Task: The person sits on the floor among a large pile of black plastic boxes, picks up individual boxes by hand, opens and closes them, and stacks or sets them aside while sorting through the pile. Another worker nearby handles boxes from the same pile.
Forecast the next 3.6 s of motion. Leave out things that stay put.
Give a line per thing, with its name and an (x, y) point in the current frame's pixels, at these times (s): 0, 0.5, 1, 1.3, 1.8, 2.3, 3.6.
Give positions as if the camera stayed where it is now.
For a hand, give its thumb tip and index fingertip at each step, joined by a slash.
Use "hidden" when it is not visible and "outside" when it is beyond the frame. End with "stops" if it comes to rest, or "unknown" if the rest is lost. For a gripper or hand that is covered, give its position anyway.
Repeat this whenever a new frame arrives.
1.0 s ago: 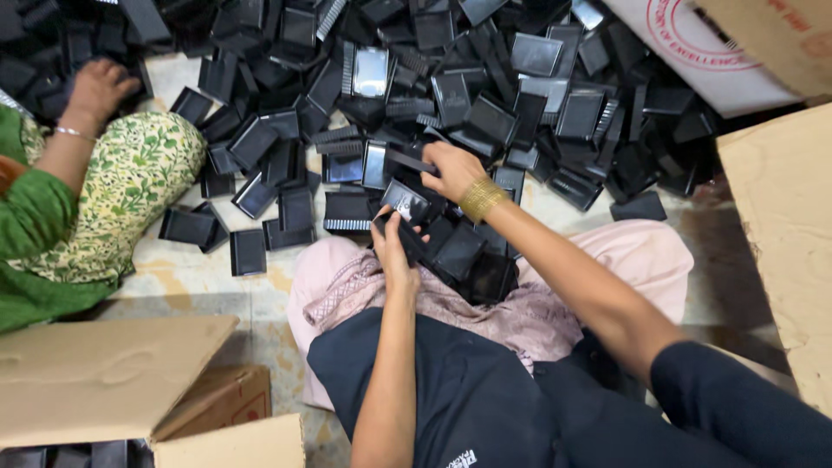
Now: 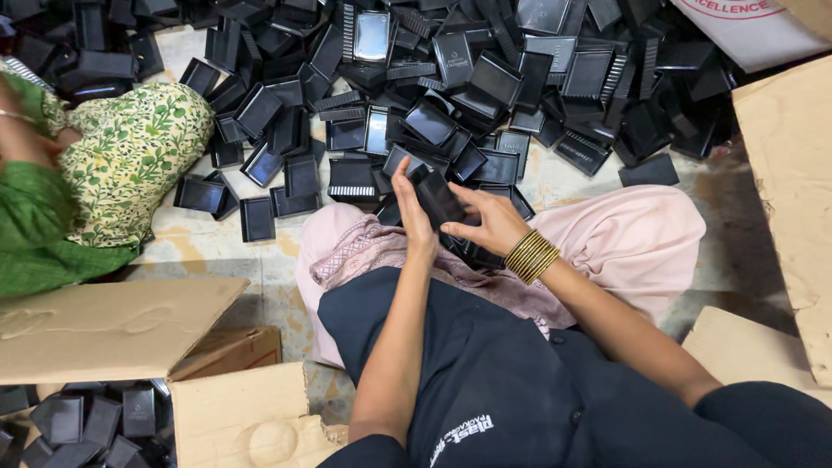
black plastic box half: (443, 198) (466, 161) (451, 182) (443, 195) (444, 194) (451, 195) (468, 221)
black plastic box half: (429, 204) (423, 183) (428, 200) (429, 199) (430, 198) (435, 200) (460, 228)
left hand: (398, 180)/(410, 159) (443, 192)/(412, 161) (399, 176)/(421, 157) (404, 178)/(419, 156) (402, 178)/(419, 156) (407, 176)/(423, 156) (435, 175)/(439, 190)
right hand: (446, 228)/(455, 179) (467, 201)/(480, 154) (458, 214)/(468, 163) (439, 228)/(448, 175) (442, 225)/(450, 175) (445, 224)/(456, 174) (466, 236)/(470, 214)

